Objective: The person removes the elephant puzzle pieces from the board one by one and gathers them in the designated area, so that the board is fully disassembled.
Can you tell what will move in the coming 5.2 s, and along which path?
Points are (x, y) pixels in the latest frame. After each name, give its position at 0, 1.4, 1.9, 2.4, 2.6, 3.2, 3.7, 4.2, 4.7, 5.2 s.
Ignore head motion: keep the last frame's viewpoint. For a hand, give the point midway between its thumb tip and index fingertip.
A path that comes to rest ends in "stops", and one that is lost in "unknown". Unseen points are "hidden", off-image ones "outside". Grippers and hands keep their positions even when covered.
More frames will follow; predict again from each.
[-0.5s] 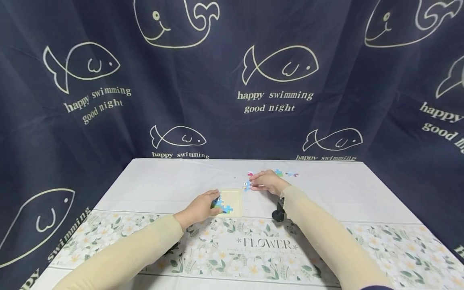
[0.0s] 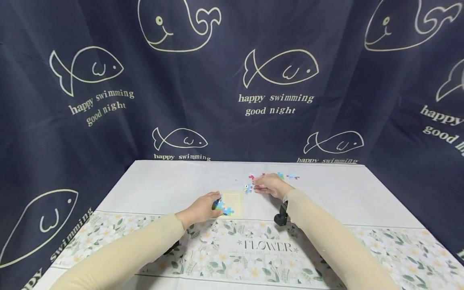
blue and green puzzle piece: (228, 212) (228, 212) (228, 212) (228, 212) (228, 212) (228, 212) (226, 211) (225, 210) (226, 206) (229, 201)
right hand: (258, 184) (236, 194) (233, 201) (233, 205) (233, 206) (232, 208) (232, 210) (232, 209) (234, 205) (237, 200)

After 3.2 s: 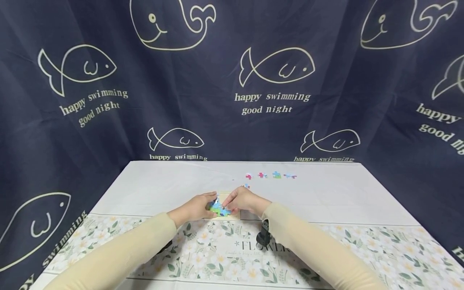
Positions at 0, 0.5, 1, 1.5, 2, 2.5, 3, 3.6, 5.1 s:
blue and green puzzle piece: (224, 213) (223, 212) (222, 211) (223, 207) (226, 201) (229, 198) (236, 194) (249, 189) (260, 188)
right hand: (229, 209) (229, 211) (229, 209) (231, 205) (234, 201) (238, 197) (246, 194) (258, 187) (270, 186)

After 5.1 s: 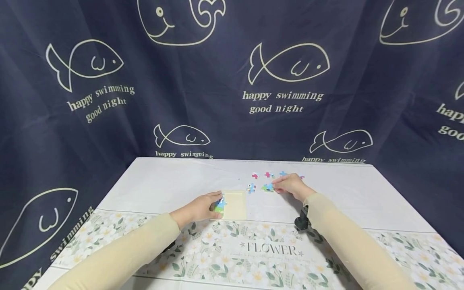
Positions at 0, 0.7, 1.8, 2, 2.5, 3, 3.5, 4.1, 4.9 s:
right hand: (277, 186) (278, 187) (279, 186) (276, 187) (266, 185) (255, 187) (244, 192) (234, 193) (231, 193)

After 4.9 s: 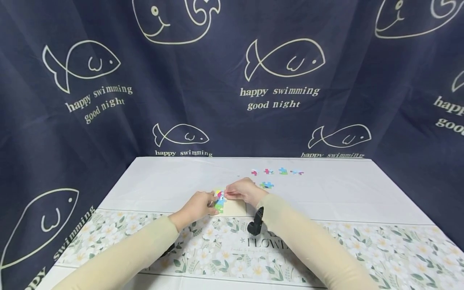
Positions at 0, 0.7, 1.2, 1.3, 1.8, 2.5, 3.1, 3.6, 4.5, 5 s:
yellow and pink puzzle piece: (220, 194) (220, 194) (218, 193) (219, 193) (218, 192) (228, 189) (237, 190) (241, 189) (262, 179) (271, 178)
right hand: (230, 191) (230, 191) (228, 191) (228, 191) (226, 190) (235, 187) (244, 187) (248, 187) (269, 178) (279, 176)

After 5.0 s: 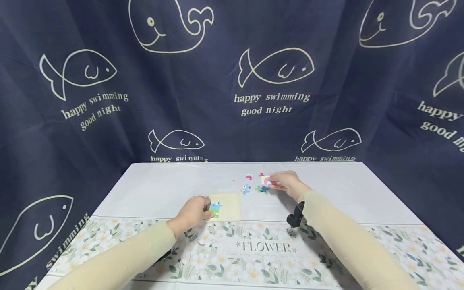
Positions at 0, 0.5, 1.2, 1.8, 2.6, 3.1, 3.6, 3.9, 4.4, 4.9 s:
yellow and pink puzzle piece: (265, 181) (272, 182) (278, 187) (278, 189) (277, 189) (278, 189) (277, 188) hidden hidden hidden
right hand: (274, 179) (280, 179) (285, 185) (287, 185) (287, 184) (288, 185) (284, 183) (280, 181) (272, 181) (265, 184)

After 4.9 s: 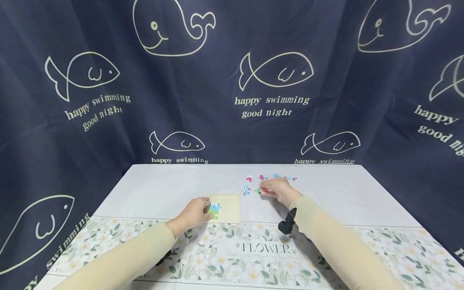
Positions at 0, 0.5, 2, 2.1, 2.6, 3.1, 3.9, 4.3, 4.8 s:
light blue and white puzzle piece: (215, 208) (215, 208) (215, 208) (215, 208) (214, 208) (214, 207) (216, 205) (220, 206) (227, 202)
right hand: (265, 186) (253, 189) (223, 206) (223, 206) (223, 204) (222, 205) (225, 206) (227, 206) (233, 203)

